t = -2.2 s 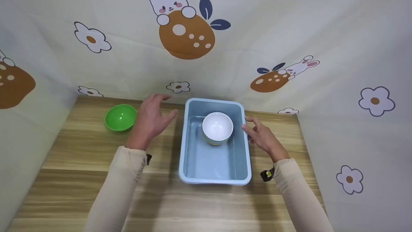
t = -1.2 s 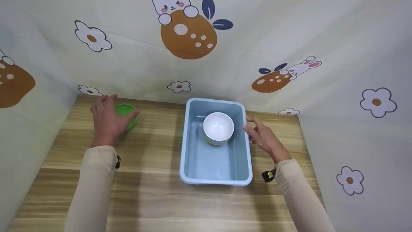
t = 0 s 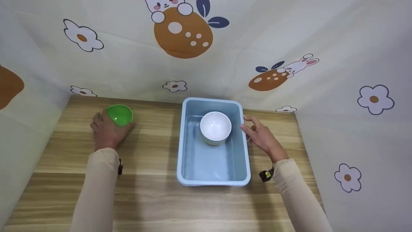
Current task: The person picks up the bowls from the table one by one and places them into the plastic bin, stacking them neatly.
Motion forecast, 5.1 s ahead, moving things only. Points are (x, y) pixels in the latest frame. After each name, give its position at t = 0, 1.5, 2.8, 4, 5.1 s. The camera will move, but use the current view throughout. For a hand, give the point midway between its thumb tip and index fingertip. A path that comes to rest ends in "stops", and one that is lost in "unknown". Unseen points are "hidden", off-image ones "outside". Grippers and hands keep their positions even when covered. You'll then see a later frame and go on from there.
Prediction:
green plastic bowl: (118, 117) (119, 116) (132, 107) (162, 97) (205, 106)
left hand: (118, 117) (119, 116) (137, 107) (167, 99) (208, 108)

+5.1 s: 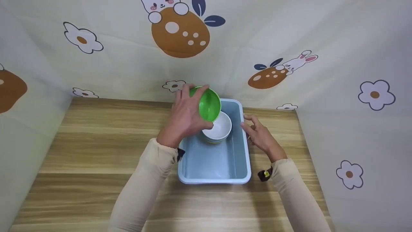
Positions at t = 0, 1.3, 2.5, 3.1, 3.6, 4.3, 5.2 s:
green plastic bowl: (203, 104) (216, 114) (218, 120) (218, 122) stops
left hand: (207, 106) (219, 114) (223, 121) (222, 123) stops

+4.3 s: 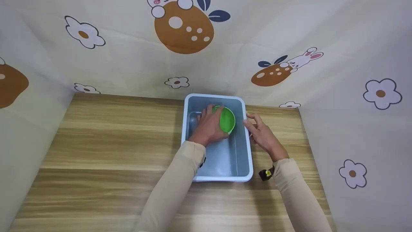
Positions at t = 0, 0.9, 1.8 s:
left hand: (224, 122) (223, 123) (224, 111)

